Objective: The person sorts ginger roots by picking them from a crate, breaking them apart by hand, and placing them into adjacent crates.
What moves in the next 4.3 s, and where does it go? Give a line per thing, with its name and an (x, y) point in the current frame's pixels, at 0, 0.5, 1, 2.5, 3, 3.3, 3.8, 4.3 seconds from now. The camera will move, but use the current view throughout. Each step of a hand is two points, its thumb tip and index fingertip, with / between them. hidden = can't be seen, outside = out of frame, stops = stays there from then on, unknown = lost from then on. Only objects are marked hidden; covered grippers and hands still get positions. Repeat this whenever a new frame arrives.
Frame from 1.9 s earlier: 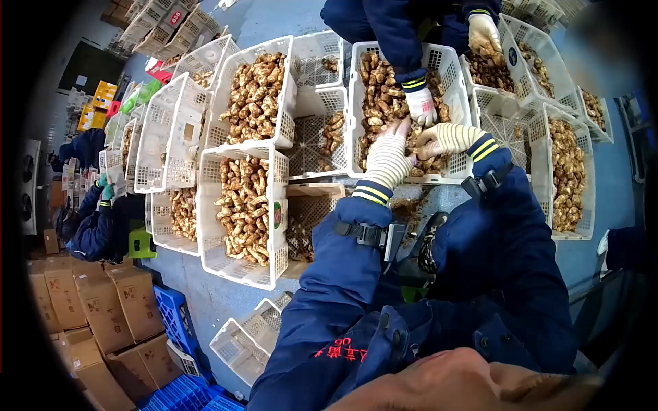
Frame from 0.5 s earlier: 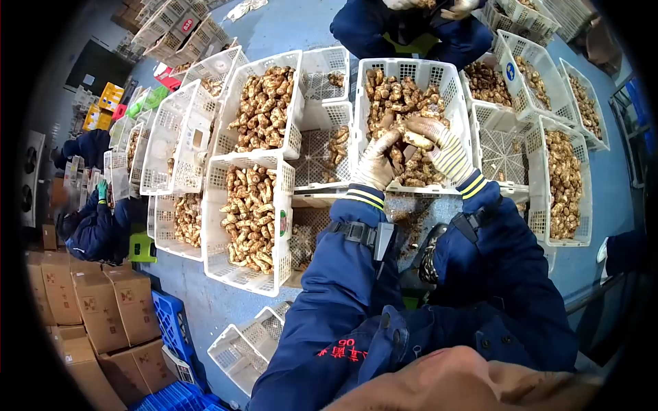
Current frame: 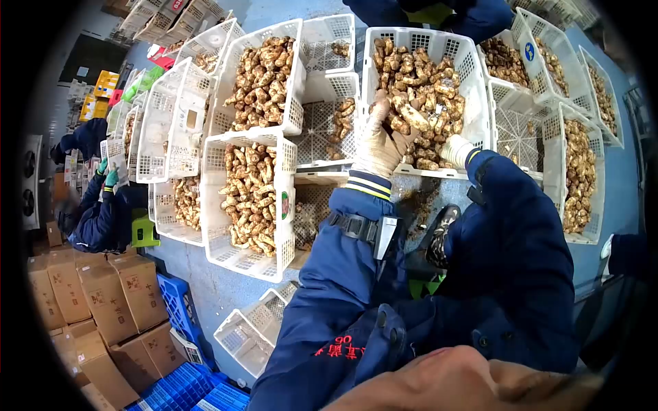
long pale ginger root: (414, 118) (429, 127) (426, 125) (545, 265) (544, 260) (537, 259) (503, 259) (540, 269)
thick brown ginger root: (398, 124) (406, 132) (399, 131) (532, 263) (531, 257) stops
mottled tan ginger root: hidden (443, 103) (439, 106) (556, 258) (555, 254) (547, 250) hidden hidden
left hand: (379, 100)/(391, 94) (378, 99)/(404, 97) (368, 103)/(406, 91) (528, 238)/(543, 244) (533, 234)/(540, 239) (534, 232)/(541, 238) (533, 231)/(536, 236) (535, 234)/(536, 235)
right hand: (447, 153)/(446, 151) (450, 113)/(444, 90) (441, 120)/(443, 96) (551, 273)/(555, 250) (553, 267)/(550, 250) (549, 261)/(541, 248) (510, 258)/(506, 252) (546, 281)/(541, 258)

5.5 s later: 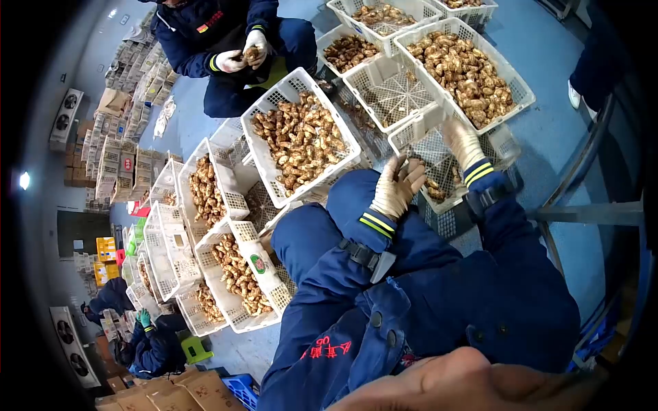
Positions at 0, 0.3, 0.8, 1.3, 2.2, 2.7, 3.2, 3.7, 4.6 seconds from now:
tapered brown ginger root: hidden hidden hidden hidden hidden (254, 164) (246, 162) (248, 159) (199, 249)
knobby tan ginger root: hidden hidden hidden hidden hidden hidden (275, 149) (257, 148) (209, 244)
left hand: (394, 158)/(407, 156) (355, 158)/(377, 150) (231, 189)/(232, 185) (223, 178)/(226, 172) (242, 162)/(247, 157) (240, 160)/(251, 156) (247, 156)/(250, 155) (255, 155)/(256, 146) (205, 232)/(204, 241)
right hand: (451, 122)/(447, 120) (420, 171)/(416, 170) (334, 122)/(333, 119) (322, 145)/(326, 143) (300, 142)/(304, 139) (300, 146)/(301, 140) (271, 143)/(275, 138) (256, 136)/(261, 136) (305, 172)/(312, 165)

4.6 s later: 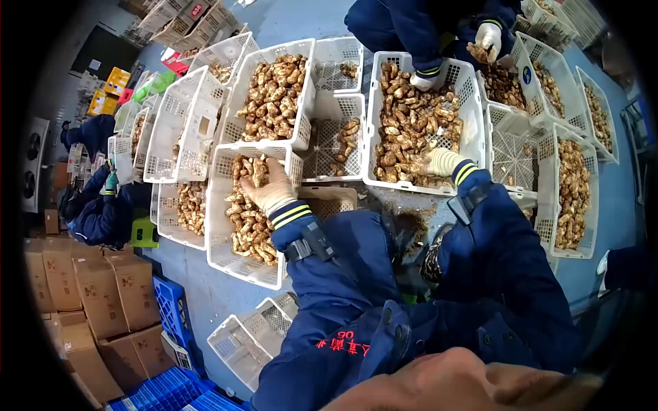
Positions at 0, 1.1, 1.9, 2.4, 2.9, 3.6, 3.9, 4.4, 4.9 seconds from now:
plump golden ginger root: hidden hidden (382, 144) (366, 141) (362, 140) (357, 141) (345, 140) (341, 148) (348, 158)
small brown ginger root: hidden hidden hidden hidden hidden hidden hidden (414, 179) (254, 186)
left hand: (266, 156)/(253, 162) (356, 130)/(347, 127) (367, 129)/(367, 121) (350, 131)/(351, 127) (346, 129)/(345, 125) (340, 130)/(339, 127) (329, 132)/(328, 128) (323, 140)/(321, 139) (328, 148)/(331, 147)
right hand: (420, 170)/(425, 166) (390, 171)/(399, 168) (409, 166)/(411, 156) (405, 158)/(407, 152) (394, 151)/(397, 135) (414, 131)/(418, 125) (410, 123)/(405, 114) (431, 162)/(412, 153) (304, 192)/(302, 145)

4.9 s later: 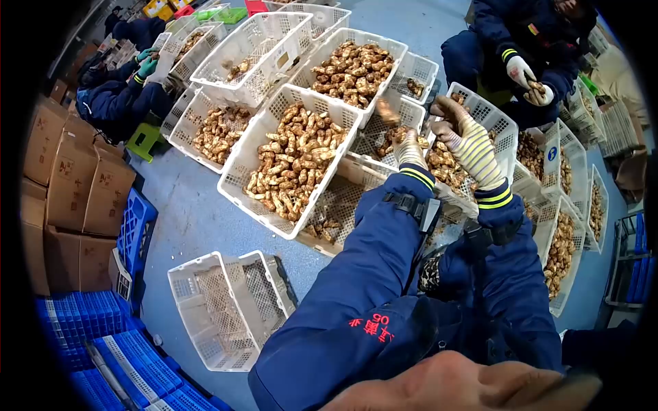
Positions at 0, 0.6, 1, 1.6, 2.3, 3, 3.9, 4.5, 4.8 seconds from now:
plump golden ginger root: (422, 143) (460, 175) (467, 202) (463, 202) (464, 195) (468, 201) stops
stubby tan ginger root: hidden hidden (486, 205) (480, 204) (478, 192) (483, 196) (483, 202) (482, 194) (487, 195)
left hand: (414, 127)/(408, 130) (449, 149)/(465, 153) (465, 171)/(475, 179) (475, 192)/(471, 181) (463, 169)/(474, 175) (467, 172)/(479, 180) (468, 176)/(478, 183) (463, 172)/(473, 174) (465, 173)/(476, 177)
right hand: (440, 131)/(440, 104) (470, 184)/(475, 170) (485, 205)/(491, 197) (477, 206)/(484, 190) (475, 198)/(486, 181) (481, 200)/(489, 188) (479, 203)/(486, 194) (480, 201)/(488, 189) (483, 198)/(490, 193)

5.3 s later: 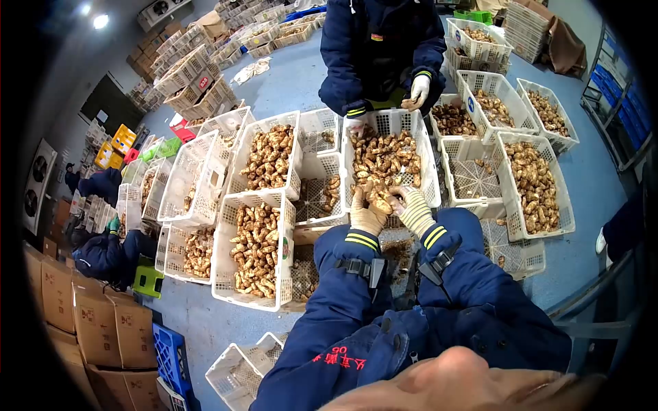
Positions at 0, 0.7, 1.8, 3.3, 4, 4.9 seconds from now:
plump golden ginger root: (380, 204) (375, 204) (377, 203) (360, 202) stops
right hand: (389, 200)/(394, 191) (393, 195)/(392, 187) (381, 215)/(380, 188) (395, 192)/(385, 193) (394, 191)/(387, 191) (385, 206)/(393, 191)

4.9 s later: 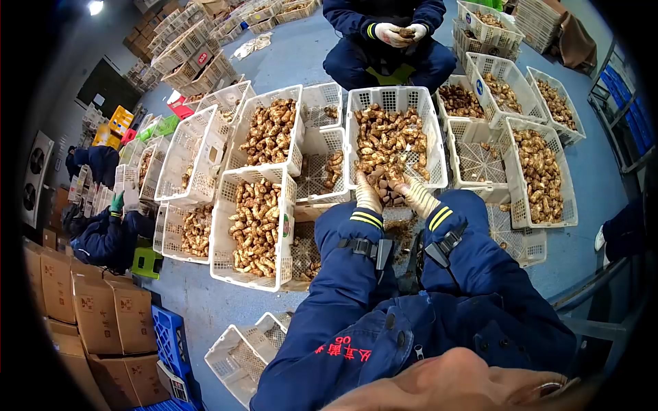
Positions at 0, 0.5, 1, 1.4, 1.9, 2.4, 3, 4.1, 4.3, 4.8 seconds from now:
stubby tan ginger root: (395, 178) (392, 178) (400, 178) (398, 173) (398, 176) (409, 178) hidden (423, 119) (448, 149) (497, 228)
left hand: (357, 169)/(383, 167) (359, 168)/(378, 168) (350, 170)/(371, 170) (376, 166)/(366, 163) (392, 174)/(366, 160) (392, 170)/(377, 163) (440, 177)/(417, 163) (414, 164)/(410, 159) (414, 165)/(410, 161) (421, 168)/(413, 160)
right hand: (393, 184)/(400, 170) (391, 187)/(395, 173) (398, 180)/(395, 170) (392, 182)/(405, 163) (396, 190)/(398, 165) (409, 178)/(411, 172) (435, 195)/(437, 184) (425, 126)/(425, 128) (449, 159)/(447, 158) (493, 234)/(491, 225)

